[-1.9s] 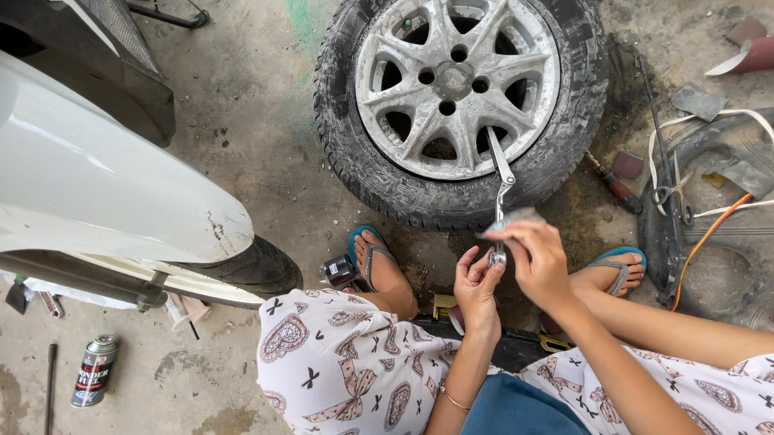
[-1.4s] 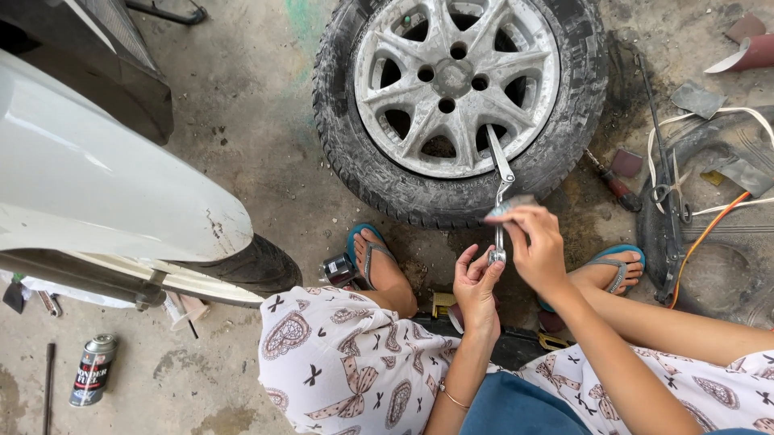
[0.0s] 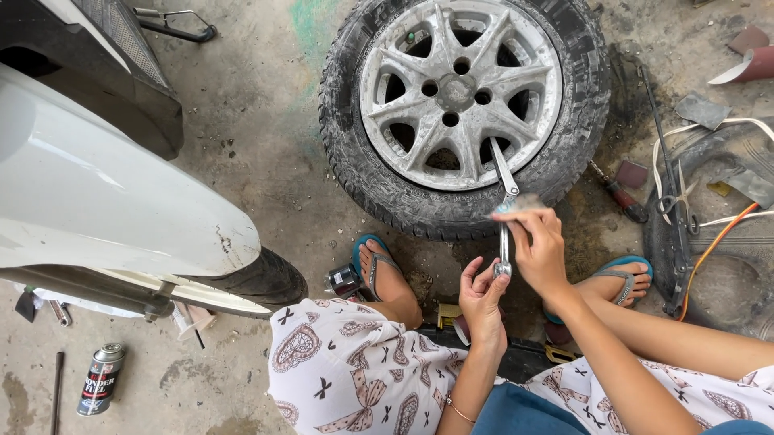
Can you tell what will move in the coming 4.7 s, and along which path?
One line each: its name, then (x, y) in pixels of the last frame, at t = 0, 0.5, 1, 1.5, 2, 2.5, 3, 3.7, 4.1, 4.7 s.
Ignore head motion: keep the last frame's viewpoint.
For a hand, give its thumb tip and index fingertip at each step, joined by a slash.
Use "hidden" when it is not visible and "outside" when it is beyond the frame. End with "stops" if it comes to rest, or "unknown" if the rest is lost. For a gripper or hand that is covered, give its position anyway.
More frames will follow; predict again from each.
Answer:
small piece of sandpaper: (518, 207) (515, 225) (513, 223) (506, 212) (517, 207) (518, 227) (517, 229) (525, 213) (568, 235) (531, 244)
right hand: (510, 219)/(503, 222) (508, 236)/(500, 239) (511, 233)/(507, 234) (511, 216)/(507, 217) (511, 219)/(508, 218) (508, 240)/(503, 237) (512, 237)/(507, 233) (539, 215)/(536, 208) (590, 208)/(562, 214) (525, 244)/(516, 229)

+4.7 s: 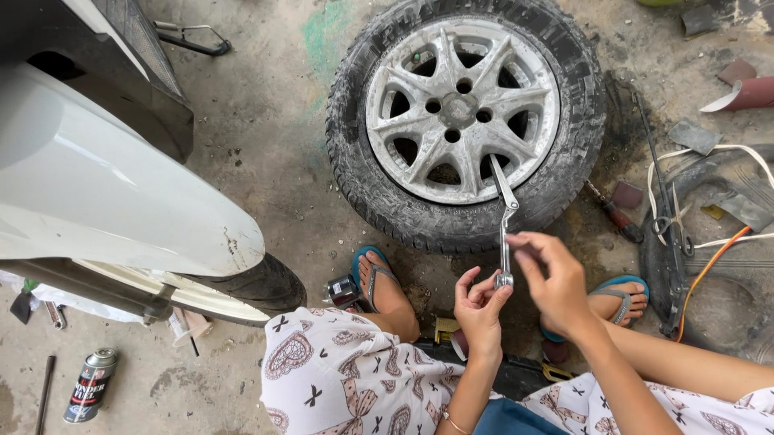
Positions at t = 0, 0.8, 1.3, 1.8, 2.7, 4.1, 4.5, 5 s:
small piece of sandpaper: (527, 254) (517, 228) (517, 234) (523, 251) (508, 227) (510, 228) (505, 246) (507, 262)
right hand: (521, 254)/(513, 239) (526, 243)/(497, 225) (523, 248)/(499, 228) (532, 268)/(510, 248) (512, 247)/(492, 224) (514, 246)/(498, 224) (521, 262)/(497, 246) (519, 277)/(500, 265)

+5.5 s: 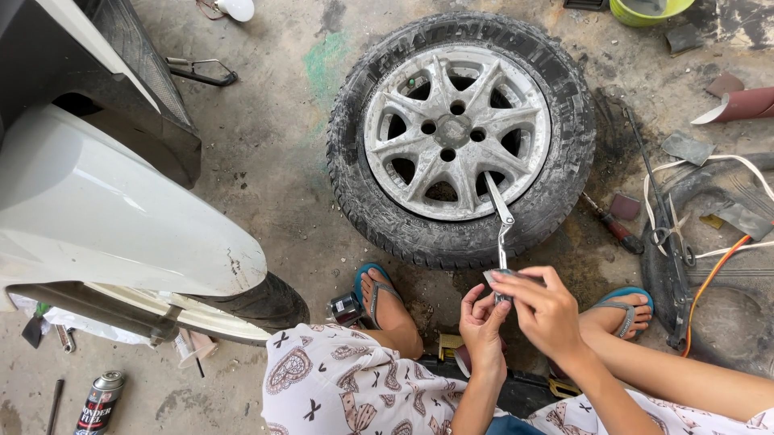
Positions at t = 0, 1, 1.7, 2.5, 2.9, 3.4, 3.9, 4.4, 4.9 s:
small piece of sandpaper: (499, 278) (504, 273) (501, 245) (498, 246) (495, 253) (496, 243) (494, 245) (500, 229) (550, 288)
right hand: (516, 291)/(493, 283) (514, 282)/(497, 277) (514, 254)/(496, 252) (508, 254)/(494, 245) (514, 258)/(493, 254) (514, 249)/(494, 252) (510, 248)/(492, 251) (514, 232)/(492, 232) (552, 300)/(540, 280)

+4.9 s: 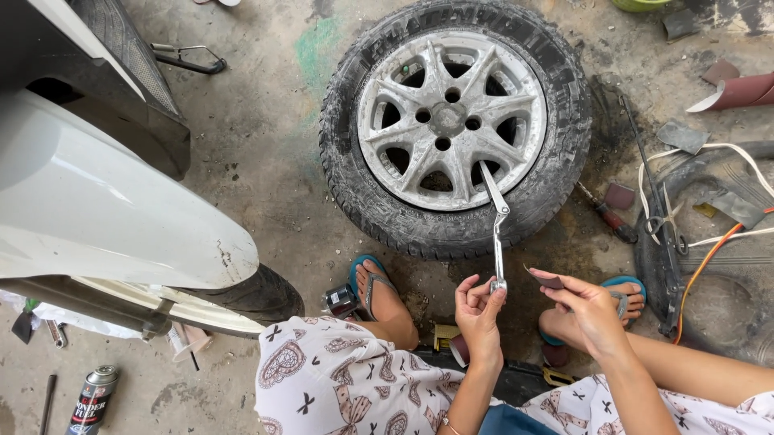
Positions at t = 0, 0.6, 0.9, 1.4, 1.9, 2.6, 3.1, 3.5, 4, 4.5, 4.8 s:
small piece of sandpaper: (545, 280) (501, 249) (498, 270) (496, 240) (497, 238) (496, 242) (491, 252) (489, 263) (492, 272) stops
right hand: (547, 292)/(535, 272) (511, 262)/(492, 249) (508, 279)/(495, 280) (507, 251)/(493, 242) (512, 251)/(493, 243) (514, 254)/(496, 247) (509, 259)/(493, 255) (501, 270)/(490, 269) (506, 281)/(495, 280) (504, 274)/(494, 275) (511, 275)/(498, 270)

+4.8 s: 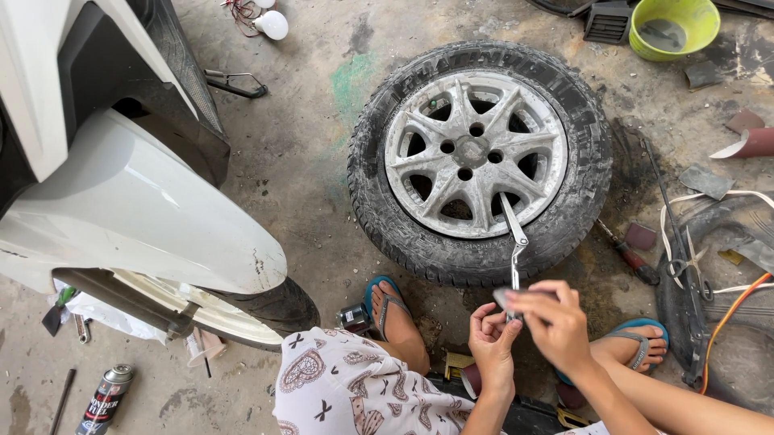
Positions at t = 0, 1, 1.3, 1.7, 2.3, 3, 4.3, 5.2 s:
small piece of sandpaper: (507, 297) (507, 300) (507, 302) (512, 276) (512, 292) (513, 273) (513, 267) (510, 274)
right hand: (526, 305)/(513, 298) (524, 313)/(510, 310) (524, 309)/(510, 305) (529, 289)/(513, 291) (530, 297)/(515, 300) (533, 281)/(519, 283) (532, 273)/(518, 273) (524, 284)/(512, 282)

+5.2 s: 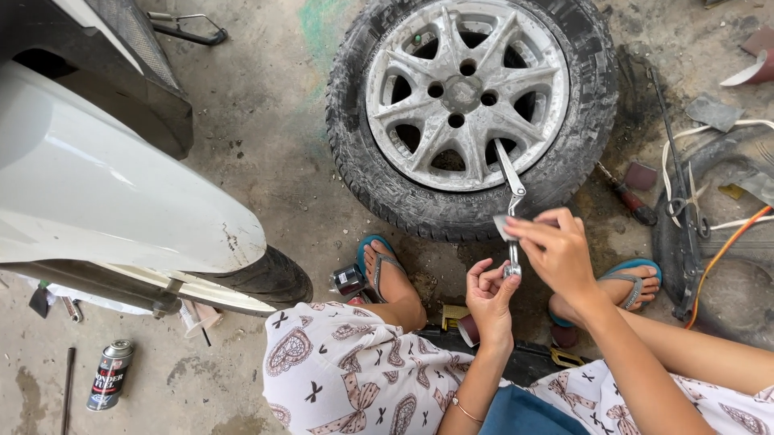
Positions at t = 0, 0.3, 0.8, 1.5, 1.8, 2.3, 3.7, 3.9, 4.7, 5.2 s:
small piece of sandpaper: (507, 226) (502, 220) (505, 219) (504, 227) (507, 200) (510, 241) (511, 250) (510, 249) (507, 240) (511, 234)
left hand: (519, 274)/(489, 261) (518, 273)/(489, 262) (514, 273)/(490, 263) (514, 272)/(490, 264) (514, 271)/(491, 263) (514, 272)/(490, 262) (510, 277)/(503, 260) (510, 281)/(492, 262) outside (498, 268)/(474, 243)
right hand: (522, 235)/(509, 235) (518, 229)/(507, 228) (519, 228)/(510, 217) (520, 235)/(510, 223) (522, 208)/(511, 200) (522, 257)/(507, 245) (518, 279)/(509, 253) (520, 279)/(510, 253) (519, 262)/(502, 248) (528, 258)/(506, 238)

